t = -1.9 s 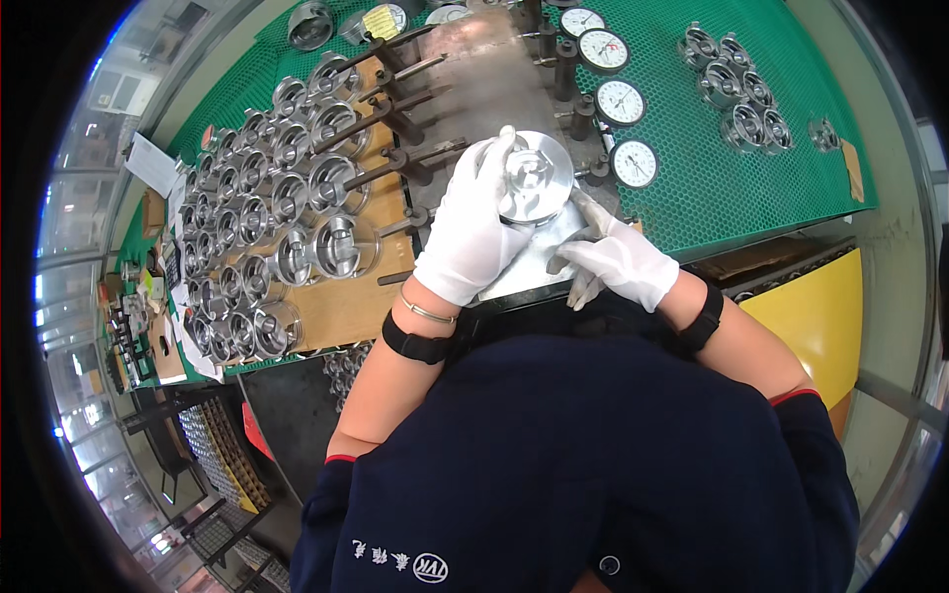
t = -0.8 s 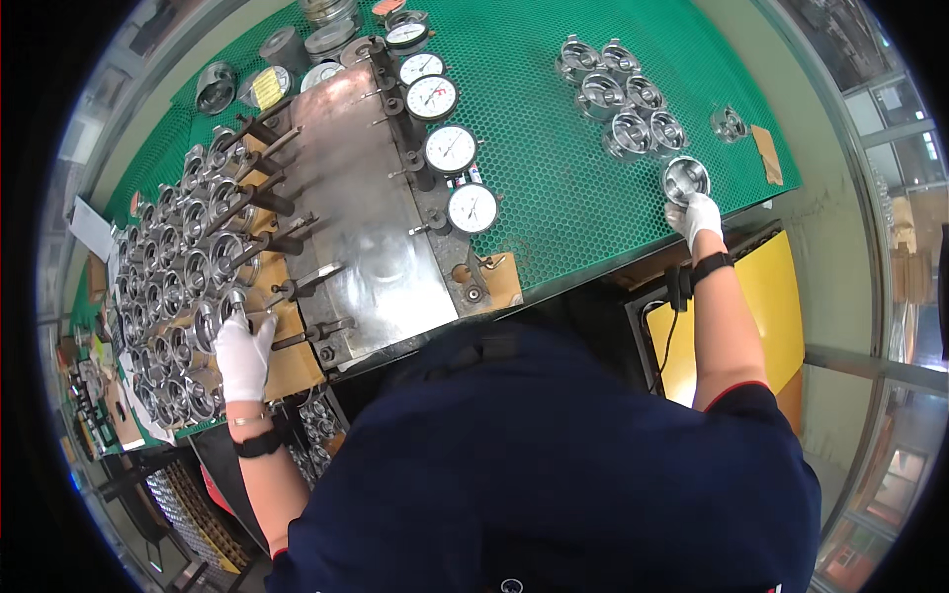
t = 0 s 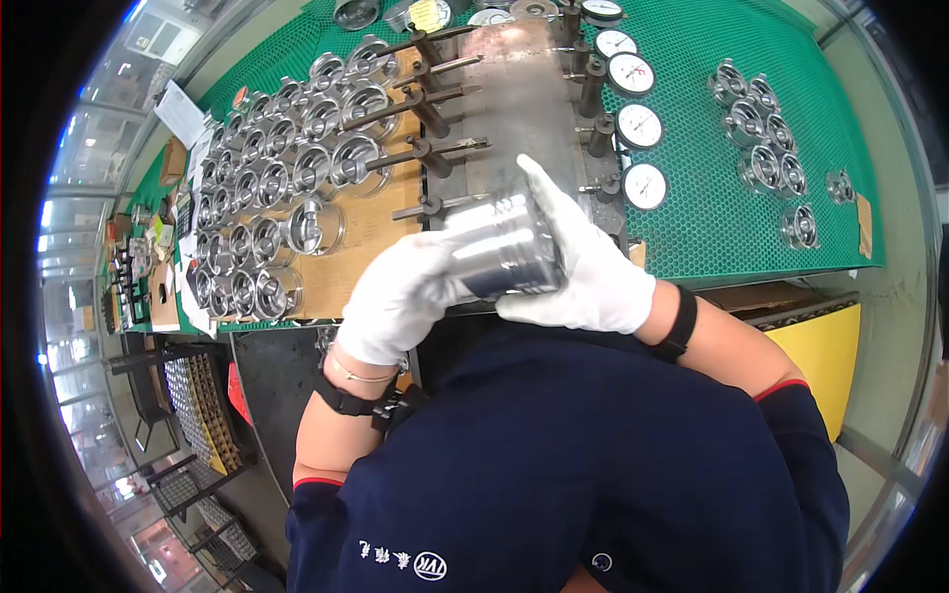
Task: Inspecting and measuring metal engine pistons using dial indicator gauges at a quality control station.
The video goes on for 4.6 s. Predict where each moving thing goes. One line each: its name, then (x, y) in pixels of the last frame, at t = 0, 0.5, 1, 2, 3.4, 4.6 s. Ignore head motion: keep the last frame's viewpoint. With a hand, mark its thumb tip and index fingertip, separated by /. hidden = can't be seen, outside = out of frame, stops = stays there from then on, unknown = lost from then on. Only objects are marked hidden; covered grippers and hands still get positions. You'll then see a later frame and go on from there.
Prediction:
silver metal piston: (504, 245) (526, 220) (546, 185) (669, 221) (772, 217) (772, 217)
silver metal piston: (313, 227) (313, 227) (313, 227) (313, 227) (533, 221) (550, 180)
left hand: (431, 247)/(462, 231) (529, 252)/(521, 170) (543, 223)/(541, 141) (441, 200)/(434, 154) (528, 252)/(526, 177) (540, 220)/(534, 138)
right hand: (516, 305)/(518, 169) (558, 263)/(561, 175) (566, 262)/(584, 204) (709, 234)/(702, 193) (548, 255)/(536, 162) (567, 263)/(585, 208)

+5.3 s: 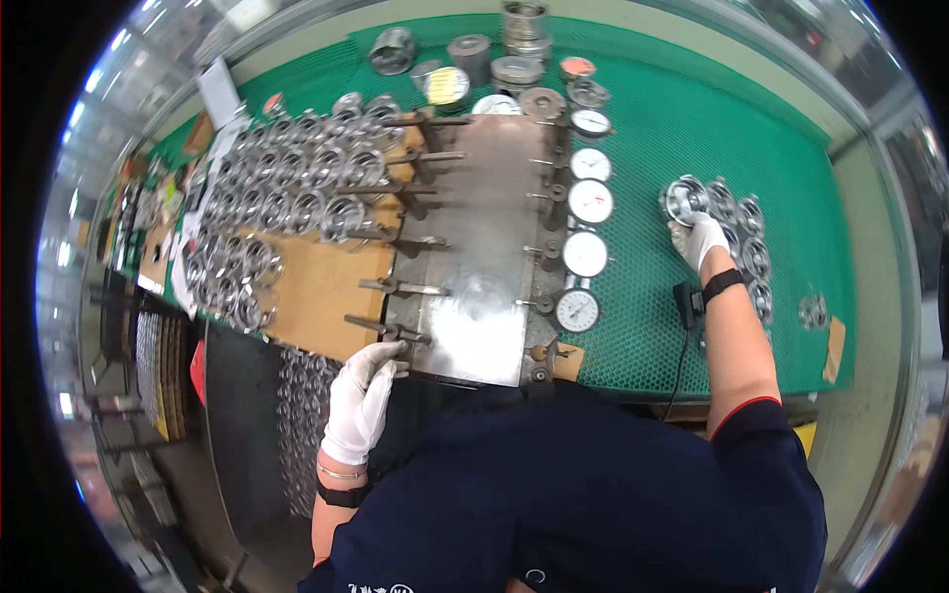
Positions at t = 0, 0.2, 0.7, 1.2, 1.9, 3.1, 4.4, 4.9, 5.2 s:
silver metal piston: hidden hidden hidden hidden (266, 310) (489, 305) (538, 360) (659, 199) (650, 172)
silver metal piston: (249, 308) (249, 308) (249, 308) (261, 301) (324, 321) (324, 321) (324, 321) (326, 317) (321, 325)
silver metal piston: (258, 259) (258, 259) (258, 259) (272, 254) (338, 265) stops
silver metal piston: (233, 252) (233, 252) (233, 252) (244, 250) (301, 254) stops
left hand: (389, 361)/(397, 341) (376, 380)/(379, 363) (264, 288)/(259, 260) (276, 289)/(273, 269) (264, 282)/(249, 254) (489, 333)/(501, 263) (425, 328)/(446, 291) (317, 338)/(317, 329) (318, 355)/(315, 342)
right hand: (692, 215)/(684, 215) (690, 189)/(681, 186) (747, 285)/(738, 275) (720, 366)/(726, 353) (609, 305)/(639, 251) (504, 364)/(541, 306) (579, 353)/(573, 297) (657, 208)/(650, 207) (656, 180)/(644, 183)

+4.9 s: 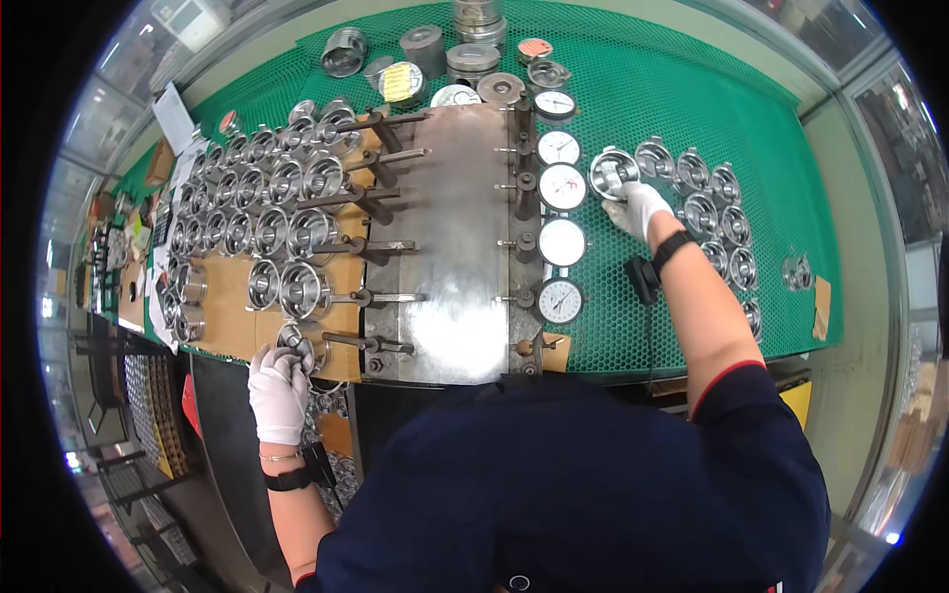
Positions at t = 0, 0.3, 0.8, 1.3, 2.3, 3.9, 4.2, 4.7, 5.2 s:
silver metal piston: (614, 173) (602, 147) stops
silver metal piston: (298, 347) (296, 356) (340, 352) (456, 322) (476, 285) (654, 206) stops
silver metal piston: (302, 291) (302, 291) (302, 291) (302, 291) (302, 291) (419, 348) (454, 323) (472, 298) (471, 285)
left hand: (294, 370)/(292, 360) (298, 386)/(293, 374) (316, 375)/(324, 336) (450, 361)/(443, 284) (461, 320)/(465, 250) (352, 375)/(358, 344) (412, 355)/(413, 301) (464, 334)/(456, 259) (465, 323)/(457, 246)
right hand: (614, 183)/(606, 182) (609, 154)/(597, 160) (490, 346)/(479, 268) (452, 355)/(458, 270) (476, 360)/(508, 306) (447, 399)/(429, 286) (448, 373)/(444, 276) (485, 367)/(504, 314) (481, 362)/(509, 308)

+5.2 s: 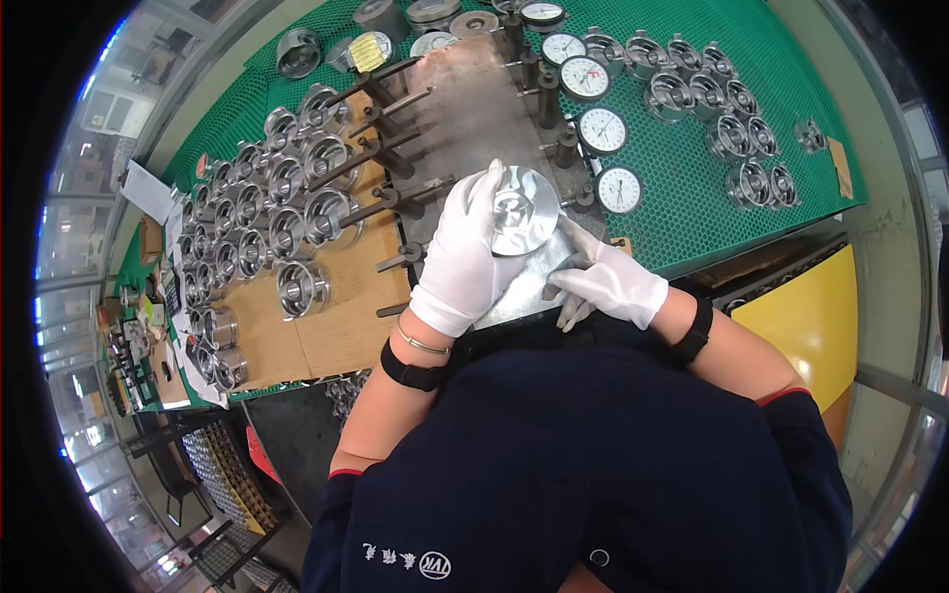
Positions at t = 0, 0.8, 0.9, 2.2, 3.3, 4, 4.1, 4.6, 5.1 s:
silver metal piston: (517, 211) (671, 122) (660, 125) hidden (624, 88) stops
silver metal piston: (302, 288) (300, 293) (300, 293) (489, 273) (514, 213) (715, 163) (716, 137) (694, 135) (695, 133)
left hand: (528, 246)/(500, 163) (314, 318)/(296, 315) (315, 319)/(298, 316) (515, 280)/(492, 208) (531, 245)/(501, 161) (428, 260)/(435, 219) (385, 274)/(385, 240) (295, 263)/(271, 248) (269, 244)/(253, 217)
right hand: (558, 280)/(564, 222) (684, 140)/(674, 136) (672, 140)/(662, 137) (537, 272)/(509, 178) (553, 281)/(562, 218) (711, 184)/(704, 141) (714, 161)/(709, 144) (704, 137)/(693, 142) (746, 215)/(757, 215)

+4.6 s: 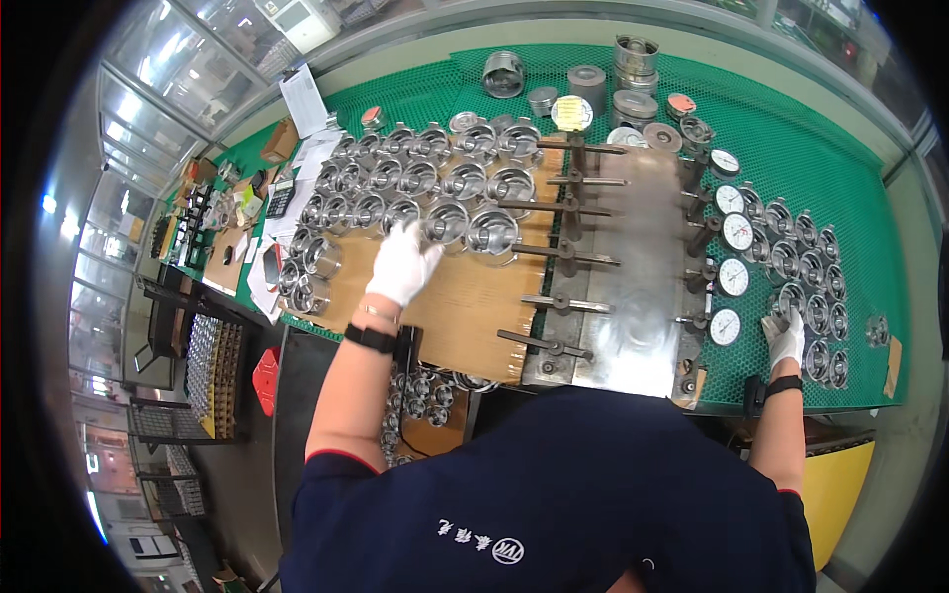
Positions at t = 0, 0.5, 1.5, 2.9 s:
silver metal piston: (368, 212) hidden hidden (667, 312)
silver metal piston: (402, 218) (405, 218) (454, 338) (476, 336)
silver metal piston: (420, 179) (422, 179) (473, 281) (473, 281)
silver metal piston: (385, 175) (390, 173) (427, 269) (427, 269)
left hand: (437, 247)/(421, 221) (410, 216)/(406, 185) (442, 311)/(424, 268) (642, 348)/(660, 273)
right hand: (794, 308)/(784, 309) (800, 386)/(808, 390) (800, 295)/(808, 286) (650, 376)/(668, 333)

